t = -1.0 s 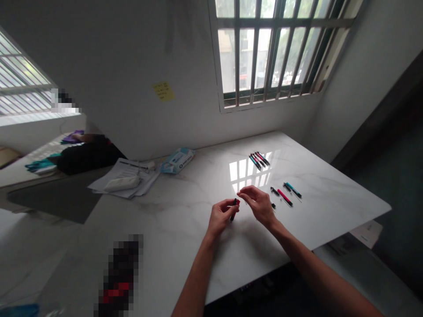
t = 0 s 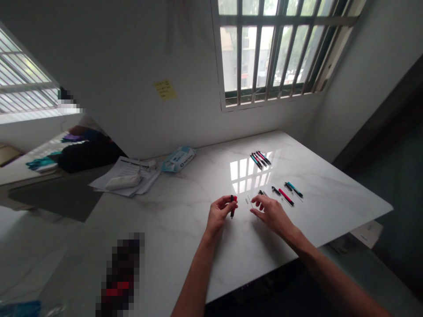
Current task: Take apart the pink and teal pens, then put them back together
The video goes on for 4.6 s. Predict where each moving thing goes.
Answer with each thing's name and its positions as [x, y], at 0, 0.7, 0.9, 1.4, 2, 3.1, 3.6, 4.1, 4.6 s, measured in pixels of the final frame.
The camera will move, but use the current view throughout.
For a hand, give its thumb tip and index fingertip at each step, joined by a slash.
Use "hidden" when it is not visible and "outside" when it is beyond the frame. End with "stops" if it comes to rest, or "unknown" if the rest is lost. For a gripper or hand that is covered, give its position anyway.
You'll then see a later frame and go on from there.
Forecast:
red pen barrel: [234, 206] [233, 206] [233, 206] [235, 207] [229, 204] [233, 203] [226, 199] stops
black grip section of red pen: [231, 199] [230, 199] [231, 199] [233, 200] [227, 197] [229, 198] [224, 199] [219, 203] [221, 203]
thin ink refill: [252, 205] [247, 192] [245, 189] [248, 211] [244, 218] [234, 189] [234, 189] [234, 190] [236, 192]
small pen spring: [247, 201] [247, 201] [247, 201] [247, 201] [247, 201] hidden [243, 192] [241, 182] [240, 187]
left hand: [237, 202]/[236, 198] [237, 201]/[234, 198] [238, 202]/[236, 198] [239, 202]/[237, 199] [233, 199]/[231, 195] [236, 200]/[234, 197] [230, 197]/[229, 194] stops
right hand: [253, 208]/[252, 205] [255, 196]/[255, 199] [250, 191]/[248, 189] [243, 194]/[242, 192] [256, 219]/[252, 220] [245, 199]/[243, 196] [246, 192]/[242, 192] [243, 184]/[243, 180] [242, 188]/[239, 183]

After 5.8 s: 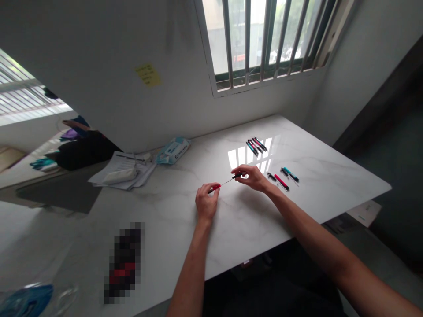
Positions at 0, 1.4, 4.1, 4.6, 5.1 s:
red pen barrel: [215, 188] [224, 188] [218, 190] stops
black grip section of red pen: [237, 176] [231, 185] [224, 181] stops
left hand: [218, 188]/[221, 186] [226, 190]/[229, 186] [220, 186]/[222, 185] stops
right hand: [236, 179]/[231, 174] [232, 182]/[234, 186] unknown

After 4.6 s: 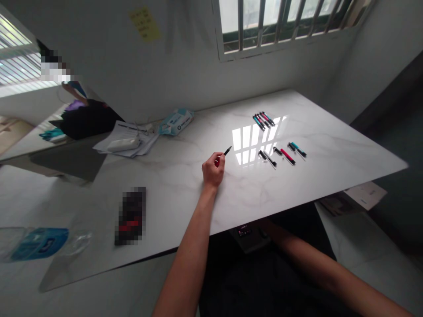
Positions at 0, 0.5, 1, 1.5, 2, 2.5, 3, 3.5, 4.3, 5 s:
red pen barrel: [220, 158] [218, 159] [216, 156] [227, 147] [226, 153] stops
black grip section of red pen: [227, 151] [225, 150] [221, 146] [236, 143] [234, 148] stops
left hand: [223, 156]/[225, 156] [223, 155]/[223, 155] [218, 151]/[224, 152] [235, 149]/[233, 149] [231, 150]/[232, 155] stops

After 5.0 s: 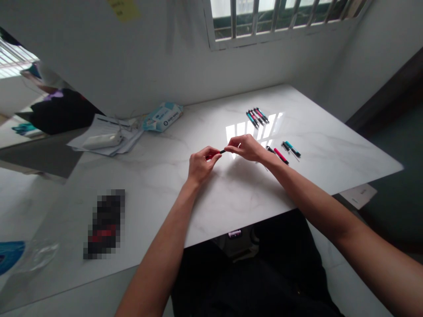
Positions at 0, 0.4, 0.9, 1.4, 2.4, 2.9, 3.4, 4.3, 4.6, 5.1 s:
red pen barrel: [214, 154] [215, 154] [215, 153] [214, 155] [212, 148] [231, 140] [246, 122] stops
black grip section of red pen: [223, 151] [224, 150] [224, 150] [223, 151] [220, 145] [240, 145] [243, 139] [250, 126] stops
black grip section of gray pen: hidden hidden hidden hidden hidden hidden hidden [253, 154] [253, 146] [219, 153]
left hand: [221, 154]/[220, 154] [222, 154]/[220, 155] [221, 154]/[220, 154] [221, 155]/[219, 155] [212, 151]/[215, 148] [204, 151]/[203, 140] [202, 152]/[206, 145] [206, 153]/[210, 147] [208, 152]/[212, 147] [222, 156]/[221, 152]
right hand: [224, 150]/[229, 151] [224, 152]/[227, 150] [225, 152]/[226, 150] [225, 153]/[227, 151] [225, 148]/[223, 144] [240, 146]/[236, 145] [248, 125]/[248, 124] [257, 159]/[245, 146] [256, 154]/[248, 143] [224, 162]/[214, 149]

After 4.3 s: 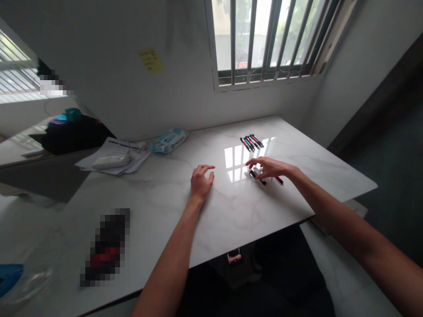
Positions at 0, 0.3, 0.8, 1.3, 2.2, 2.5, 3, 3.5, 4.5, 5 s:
black grip section of gray pen: [252, 173] [253, 167] [224, 172] [221, 170] [223, 172] [224, 171] [228, 164] [227, 165] [226, 168] [228, 169]
left hand: [211, 172]/[215, 168] [213, 172]/[216, 168] [227, 176]/[225, 172] [223, 172]/[222, 169] [225, 174]/[224, 172] [225, 174]/[224, 172] [230, 165]/[228, 164] [229, 168]/[228, 167] stops
right hand: [257, 178]/[245, 166] [255, 173]/[248, 164] [229, 180]/[220, 169] [249, 173]/[248, 172] [226, 170]/[225, 168] [226, 170]/[225, 168] [231, 162]/[230, 160] [231, 164]/[230, 163] [231, 168]/[232, 169] [232, 166]/[234, 171]

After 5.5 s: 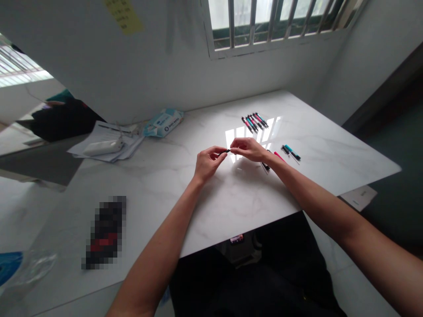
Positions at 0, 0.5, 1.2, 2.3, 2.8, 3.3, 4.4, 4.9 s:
black grip section of gray pen: [225, 151] [220, 144] [227, 150] [231, 154] [235, 157] [231, 154] [225, 150] [218, 152]
gray pen barrel: [264, 166] [264, 166] [253, 151] [233, 164] [236, 166] [232, 163] [227, 160] [217, 164]
thin ink refill: hidden hidden [262, 167] [258, 164] [255, 163] [253, 161] [229, 141] [224, 145]
left hand: [228, 153]/[228, 152] [226, 146]/[226, 146] [234, 153]/[232, 152] [238, 158]/[236, 156] [241, 162]/[240, 159] [237, 158]/[235, 154] [232, 153]/[230, 151] [224, 156]/[224, 156]
right hand: [230, 151]/[232, 152] [234, 152]/[230, 148] [257, 166]/[244, 142] [251, 153]/[249, 152] [238, 153]/[237, 154] [260, 164]/[261, 166] [238, 162]/[238, 160] [236, 141]/[235, 141]

